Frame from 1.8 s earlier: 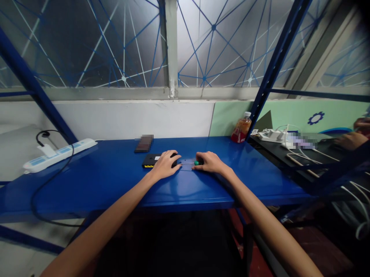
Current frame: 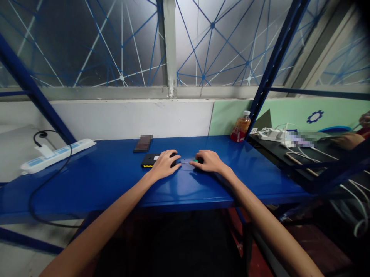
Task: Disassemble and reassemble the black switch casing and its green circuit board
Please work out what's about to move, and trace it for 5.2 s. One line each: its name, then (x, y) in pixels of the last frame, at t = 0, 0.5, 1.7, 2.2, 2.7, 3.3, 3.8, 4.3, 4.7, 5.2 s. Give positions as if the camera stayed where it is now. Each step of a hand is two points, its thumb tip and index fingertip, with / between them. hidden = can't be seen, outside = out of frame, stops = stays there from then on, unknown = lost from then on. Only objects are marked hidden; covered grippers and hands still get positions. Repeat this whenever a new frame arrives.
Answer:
green-handled screwdriver: (195, 162) (195, 163) (196, 160) (196, 159) (197, 159) (203, 150) (203, 152) stops
left hand: (181, 164)/(182, 158) (180, 164)/(182, 158) (178, 162)/(179, 162) (179, 160)/(179, 161) (178, 160)/(178, 162) (182, 159)/(183, 160) (175, 155)/(175, 153) (164, 167)/(167, 157) (165, 165)/(167, 156) (171, 159)/(163, 154)
right hand: (191, 162)/(198, 163) (192, 169)/(197, 162) (193, 164)/(199, 159) (193, 163)/(199, 159) (193, 162)/(199, 159) (199, 152)/(205, 153) stops

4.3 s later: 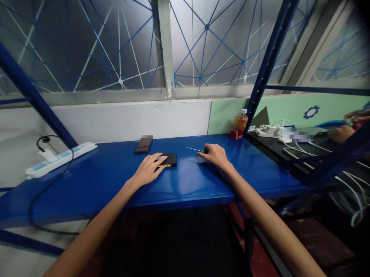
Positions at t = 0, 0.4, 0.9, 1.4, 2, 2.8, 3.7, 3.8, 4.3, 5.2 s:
green-handled screwdriver: (203, 151) (204, 152) (203, 153) (203, 151) (202, 152) (195, 162) (196, 161) stops
left hand: (165, 167)/(168, 157) (166, 165)/(167, 156) (171, 159)/(164, 155) (165, 154)/(165, 156) (172, 157)/(169, 152) (166, 152)/(161, 157) (160, 150)/(155, 154) (159, 150)/(154, 155) (164, 153)/(163, 154) (171, 159)/(170, 156)
right hand: (199, 153)/(205, 153) (199, 153)/(204, 153) (199, 154)/(205, 154) (199, 154)/(205, 154) (198, 154)/(204, 154) (193, 163)/(197, 165) (193, 162)/(199, 164) (194, 162)/(201, 163) (196, 162)/(202, 162) (195, 165)/(203, 162)

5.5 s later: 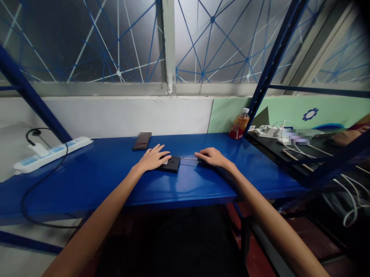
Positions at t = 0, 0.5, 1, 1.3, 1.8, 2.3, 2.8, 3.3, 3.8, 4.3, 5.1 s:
right hand: (195, 154)/(204, 162) (195, 164)/(203, 159) (196, 160)/(204, 162) (196, 156)/(204, 162) (195, 163)/(201, 158) (196, 159)/(205, 163) (195, 164)/(201, 158) (196, 163)/(204, 162) (196, 157)/(206, 164) (196, 155)/(203, 159) (196, 159)/(204, 162)

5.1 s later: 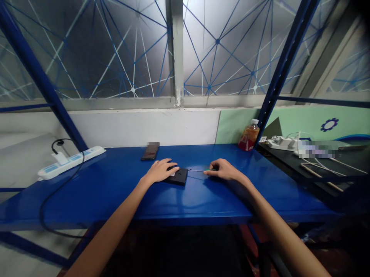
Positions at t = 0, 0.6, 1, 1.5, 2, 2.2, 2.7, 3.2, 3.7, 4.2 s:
left hand: (178, 168)/(178, 165) (178, 168)/(178, 165) (178, 168)/(177, 165) (177, 168)/(177, 165) (178, 168)/(177, 165) (178, 168)/(177, 164) (178, 168)/(178, 165) (178, 164)/(177, 163) (188, 166)/(187, 168) (190, 163)/(190, 164)

